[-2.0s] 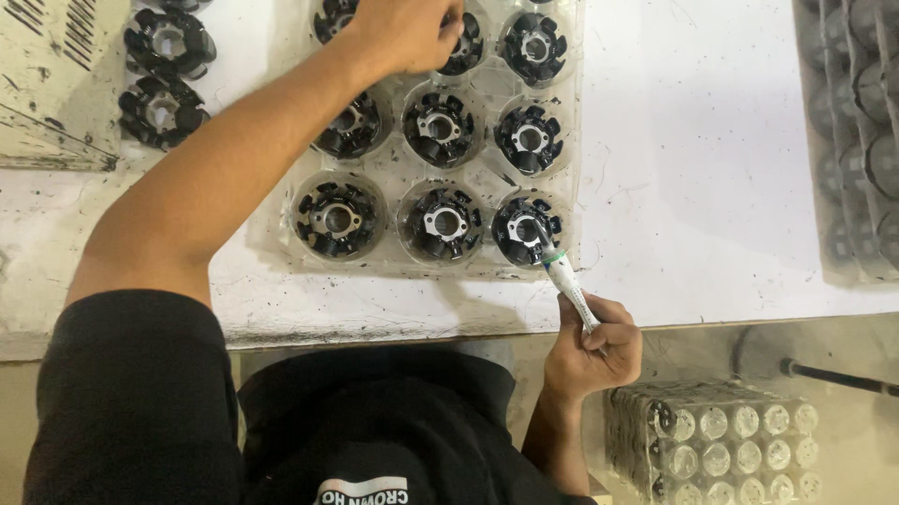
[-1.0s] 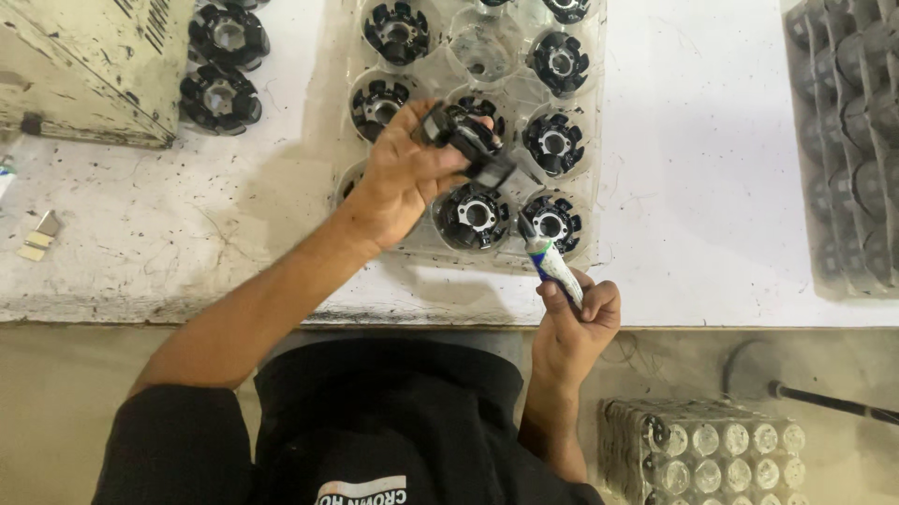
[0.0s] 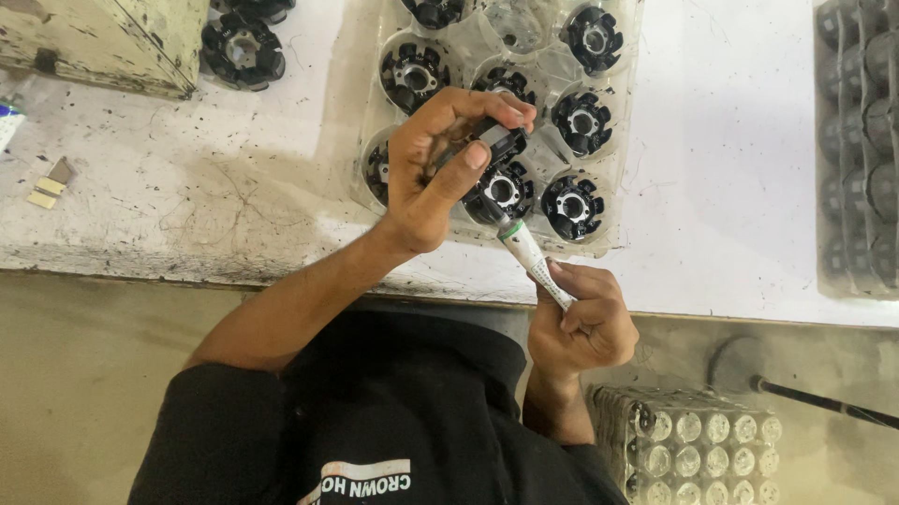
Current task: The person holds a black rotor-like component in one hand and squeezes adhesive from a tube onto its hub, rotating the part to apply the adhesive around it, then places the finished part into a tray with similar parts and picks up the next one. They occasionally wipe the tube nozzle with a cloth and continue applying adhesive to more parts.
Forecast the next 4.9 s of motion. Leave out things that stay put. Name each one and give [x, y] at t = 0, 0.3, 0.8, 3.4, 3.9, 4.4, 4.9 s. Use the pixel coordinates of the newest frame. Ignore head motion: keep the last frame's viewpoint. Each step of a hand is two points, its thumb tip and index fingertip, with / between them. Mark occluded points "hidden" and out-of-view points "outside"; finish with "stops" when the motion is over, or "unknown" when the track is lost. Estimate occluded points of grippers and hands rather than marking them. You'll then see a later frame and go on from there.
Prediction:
white and blue adhesive tube: [531, 257] [529, 255] [529, 251] [614, 264] [611, 261] [629, 256] [542, 225]
black rotor with metal hub: [480, 157] [484, 164] [479, 158] hidden [522, 24] stops
black rotor with metal hub: hidden hidden hidden hidden hidden outside [461, 122]
right hand: [541, 263]/[567, 314] [551, 260]/[566, 315] [547, 264]/[567, 314] [610, 277]/[623, 308] [609, 274]/[619, 303] [622, 271]/[634, 302] [543, 241]/[582, 275]

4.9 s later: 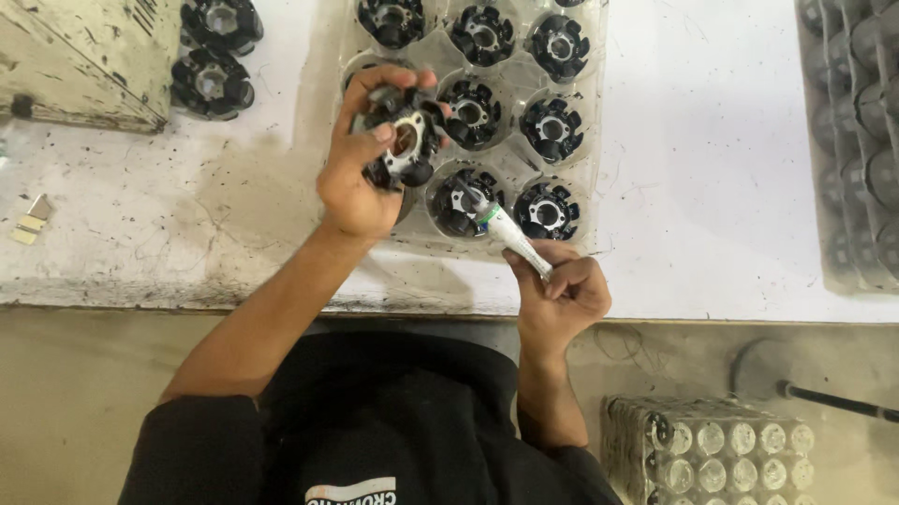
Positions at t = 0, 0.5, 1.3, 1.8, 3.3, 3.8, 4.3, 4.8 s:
white and blue adhesive tube: [510, 234] [486, 262] [489, 262] [506, 263] [543, 258] [567, 282] [572, 270] [538, 270]
black rotor with metal hub: [403, 136] [412, 174] [421, 178] [413, 181] [427, 142] hidden hidden hidden
left hand: [382, 127]/[409, 74] [407, 171]/[438, 140] [422, 163]/[448, 141] [383, 152]/[419, 126] [389, 109]/[430, 111] unknown
right hand: [513, 250]/[553, 283] [510, 272]/[527, 326] [514, 278]/[533, 325] [519, 271]/[542, 320] [542, 270]/[577, 312] [571, 297]/[589, 334] [573, 284]/[592, 320] [539, 286]/[563, 319]

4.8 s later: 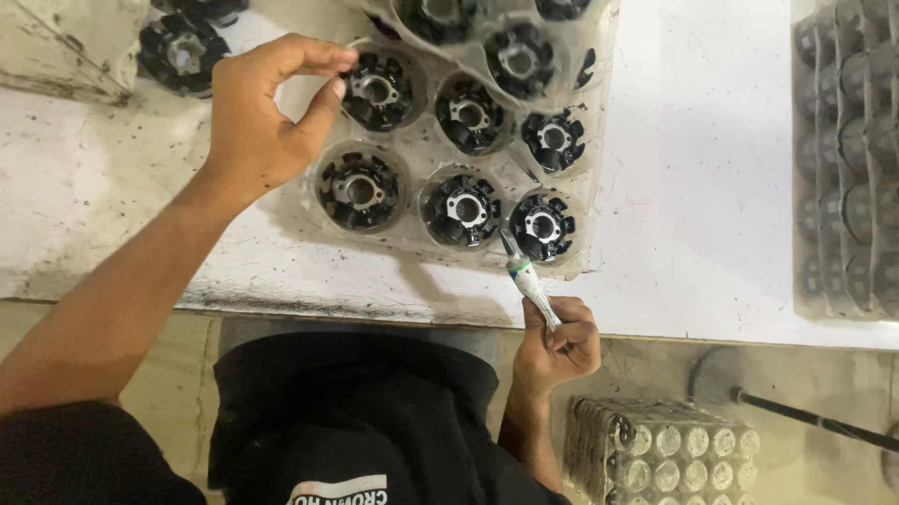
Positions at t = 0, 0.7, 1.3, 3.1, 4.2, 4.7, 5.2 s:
white and blue adhesive tube: [530, 285] [419, 307] [111, 245] [158, 280] [158, 283] stops
black rotor with metal hub: [208, 6] hidden hidden hidden hidden outside outside
left hand: [339, 83]/[348, 59] [342, 350]/[324, 271] [132, 230]/[164, 223] [187, 253]/[188, 256] [187, 255]/[188, 256] [188, 258]/[186, 258] [193, 259]/[193, 258]
right hand: [530, 301]/[552, 337] [429, 331]/[469, 353] [393, 196]/[411, 194] unknown

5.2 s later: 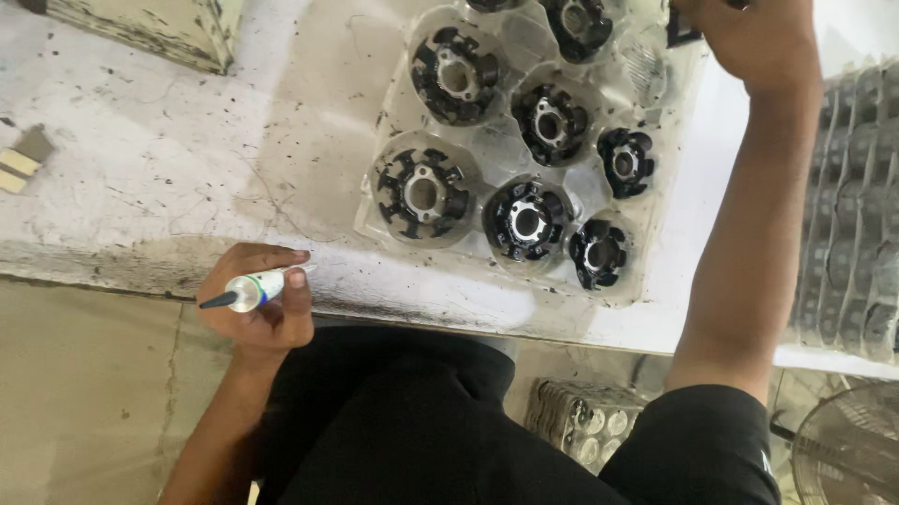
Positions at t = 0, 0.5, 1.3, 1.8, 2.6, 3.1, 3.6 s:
white and blue adhesive tube: [256, 289] [251, 260] [522, 251] [680, 264] [707, 309] [586, 291] [557, 211]
black rotor with metal hub: [494, 3] [494, 3] [639, 84] [691, 112] [699, 158] stops
black rotor with metal hub: [579, 21] [579, 21] [687, 99] [717, 133] [745, 191] [740, 185] [740, 185]
black rotor with metal hub: hidden hidden [750, 127] [748, 157] [784, 211] [775, 203] [775, 203]
clear plastic tray of rotors: [541, 119] [528, 123] [667, 180] [700, 203] [724, 244] [729, 213] [729, 213]
left hand: [296, 261]/[290, 257] [297, 248]/[293, 232] [545, 275]/[548, 230] [701, 295]/[676, 281] [721, 334]/[691, 325] [615, 310]/[606, 306] [576, 238]/[565, 215]

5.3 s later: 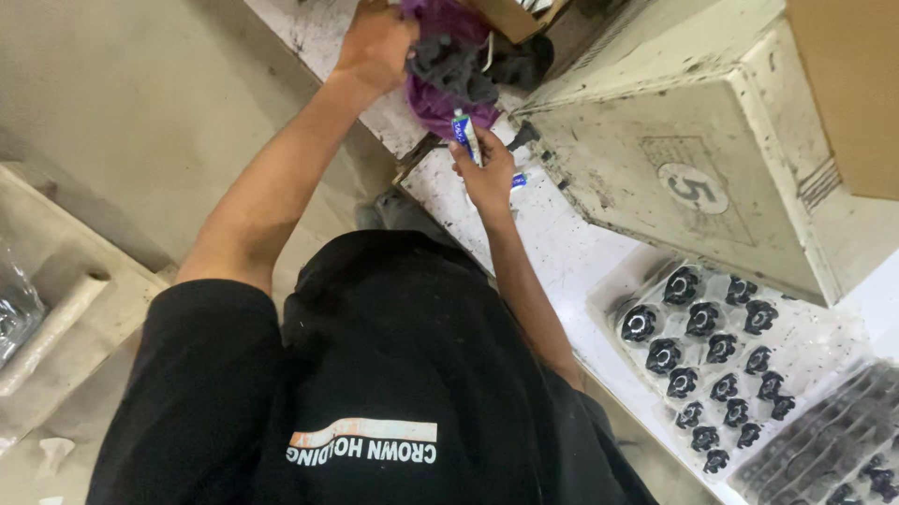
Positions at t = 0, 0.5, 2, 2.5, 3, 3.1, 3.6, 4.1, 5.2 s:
white and blue adhesive tube: [466, 137] [461, 93] [465, 75] [444, 80] [411, 75] [414, 74] [419, 67] hidden [394, 40]
gray wiping cloth: hidden [437, 49] outside outside outside outside outside outside outside
right hand: [445, 129]/[458, 110] [441, 89]/[456, 58] [484, 127]/[489, 93] [431, 85]/[436, 83] [407, 59]/[392, 72] [416, 56]/[385, 66] [451, 111]/[438, 108] [432, 104]/[444, 87] [369, 75]/[363, 86]

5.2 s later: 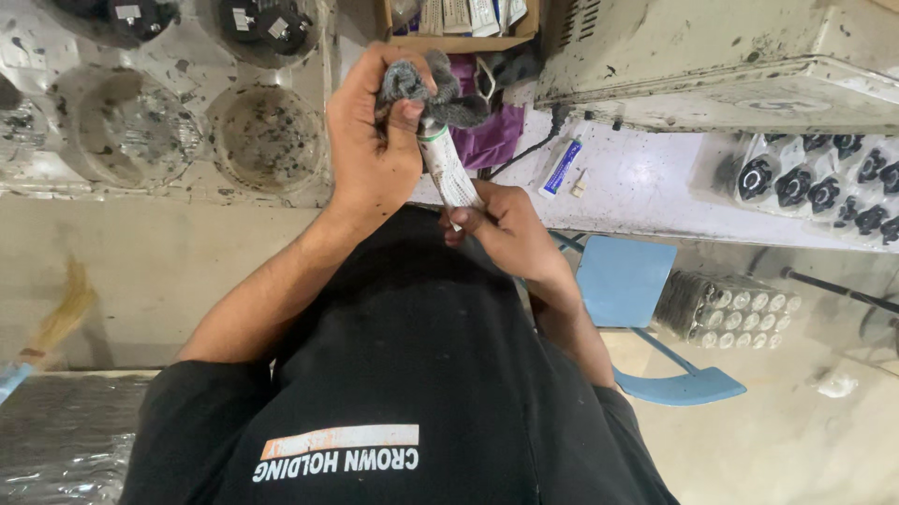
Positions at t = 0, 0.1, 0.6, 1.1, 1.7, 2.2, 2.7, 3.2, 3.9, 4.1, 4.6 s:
gray wiping cloth: [426, 91] [423, 91] [414, 100] [420, 100] [427, 112] [431, 115] [433, 112] [430, 108] [427, 109] [430, 112] [436, 118]
left hand: [419, 85]/[420, 89] [412, 88]/[415, 87] [403, 98]/[411, 91] [410, 98]/[416, 96] [417, 112]/[425, 102] [426, 110]/[430, 105] [427, 108]/[431, 103] [423, 107]/[425, 99] [423, 111]/[426, 104] stops
right hand: [452, 211]/[449, 218] [450, 208]/[446, 215] [441, 217]/[441, 213] [440, 199]/[434, 210] [463, 183]/[443, 195] [443, 202]/[438, 208] [459, 193]/[443, 215] [475, 176]/[452, 201] [461, 186]/[452, 196] [478, 174]/[453, 191] [452, 198]/[448, 203]

